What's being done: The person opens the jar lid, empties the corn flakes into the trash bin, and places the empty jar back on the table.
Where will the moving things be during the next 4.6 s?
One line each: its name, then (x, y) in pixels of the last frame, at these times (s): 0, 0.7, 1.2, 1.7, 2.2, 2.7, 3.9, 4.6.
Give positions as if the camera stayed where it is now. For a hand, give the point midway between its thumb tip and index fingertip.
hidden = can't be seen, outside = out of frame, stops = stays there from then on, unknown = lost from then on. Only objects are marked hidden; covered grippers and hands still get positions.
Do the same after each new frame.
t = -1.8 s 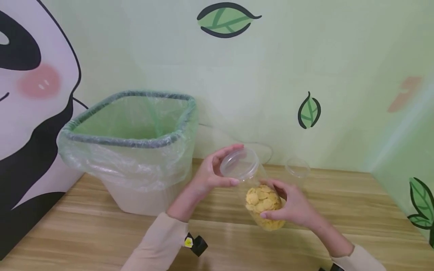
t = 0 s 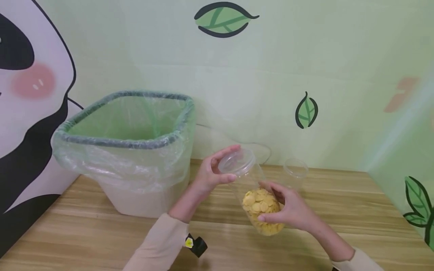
clear plastic jar lid: (237, 163) (238, 166) (239, 168) (236, 169) (235, 167) (240, 173) (243, 179) (243, 176)
left hand: (233, 158) (236, 162) (236, 163) (233, 164) (233, 163) (236, 168) (237, 174) (239, 171)
right hand: (254, 193) (252, 196) (250, 197) (248, 197) (248, 196) (248, 198) (250, 203) (251, 202)

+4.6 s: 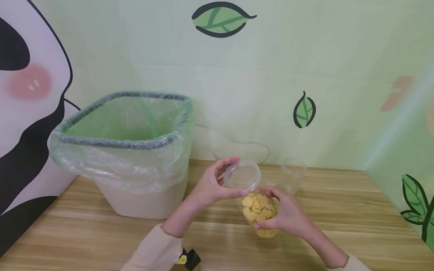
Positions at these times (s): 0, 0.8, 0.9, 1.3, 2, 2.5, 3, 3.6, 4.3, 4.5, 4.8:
clear plastic jar of corn flakes: (256, 201) (254, 209) (254, 209) (255, 210) (256, 208) (256, 210) (255, 210) (255, 208) (256, 210) stops
clear plastic jar lid: (242, 176) (240, 184) (240, 185) (240, 186) (242, 182) (242, 184) (239, 185) (239, 182) (240, 183) stops
left hand: (238, 171) (235, 178) (235, 178) (234, 181) (237, 178) (235, 177) (234, 179) (235, 177) (235, 179) stops
right hand: (250, 201) (250, 209) (250, 209) (251, 212) (251, 207) (251, 209) (250, 210) (250, 208) (251, 211) stops

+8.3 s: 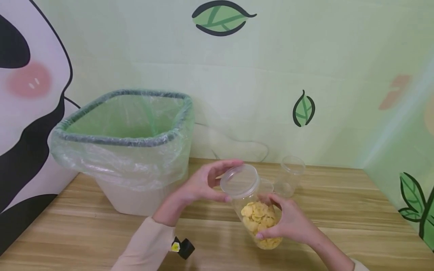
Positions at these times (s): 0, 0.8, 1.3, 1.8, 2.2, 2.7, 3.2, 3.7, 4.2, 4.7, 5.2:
clear plastic jar of corn flakes: (255, 209) (254, 207) (254, 209) (254, 210) (254, 209) (255, 208) (255, 209) (255, 208) (258, 208) (266, 206) (271, 204)
clear plastic jar lid: (239, 181) (240, 177) (239, 180) (238, 181) (237, 178) (239, 177) (238, 179) (237, 175) (236, 170) (229, 162) (226, 161)
left hand: (234, 176) (235, 174) (234, 175) (233, 177) (235, 174) (234, 174) (232, 175) (233, 172) (230, 166) (225, 157) (220, 157)
right hand: (251, 209) (250, 207) (250, 209) (250, 210) (250, 208) (251, 207) (251, 209) (251, 209) (253, 208) (261, 205) (266, 203)

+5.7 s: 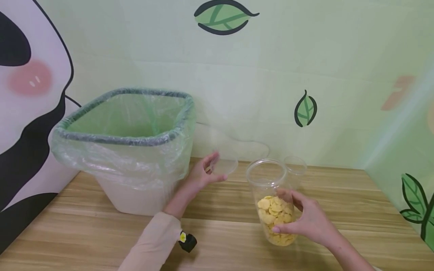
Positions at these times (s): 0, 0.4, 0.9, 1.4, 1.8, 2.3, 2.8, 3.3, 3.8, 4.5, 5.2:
clear plastic jar of corn flakes: (273, 203) (273, 203) (272, 203) (272, 201) (272, 201) (271, 202) (271, 203) (271, 203) (274, 200) (277, 191) (275, 178)
clear plastic jar lid: (224, 166) (223, 169) (223, 173) (222, 177) (222, 181) stops
left hand: (219, 161) (219, 165) (220, 169) (219, 172) (219, 175) (219, 177) (218, 178) (218, 178) (218, 175) (226, 171) (225, 170)
right hand: (267, 203) (267, 203) (266, 202) (266, 201) (265, 201) (264, 202) (264, 203) (265, 203) (267, 200) (271, 193) (269, 182)

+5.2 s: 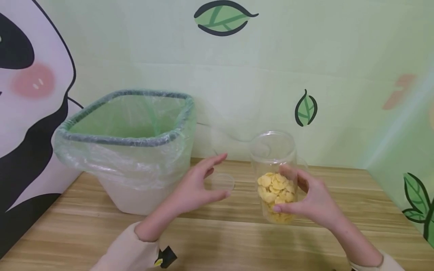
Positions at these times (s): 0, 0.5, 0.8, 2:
clear plastic jar of corn flakes: (275, 178) (271, 167) (268, 161) (248, 132)
left hand: (225, 170) (222, 167) (212, 156) (123, 123)
right hand: (270, 182) (265, 173) (263, 168) (246, 145)

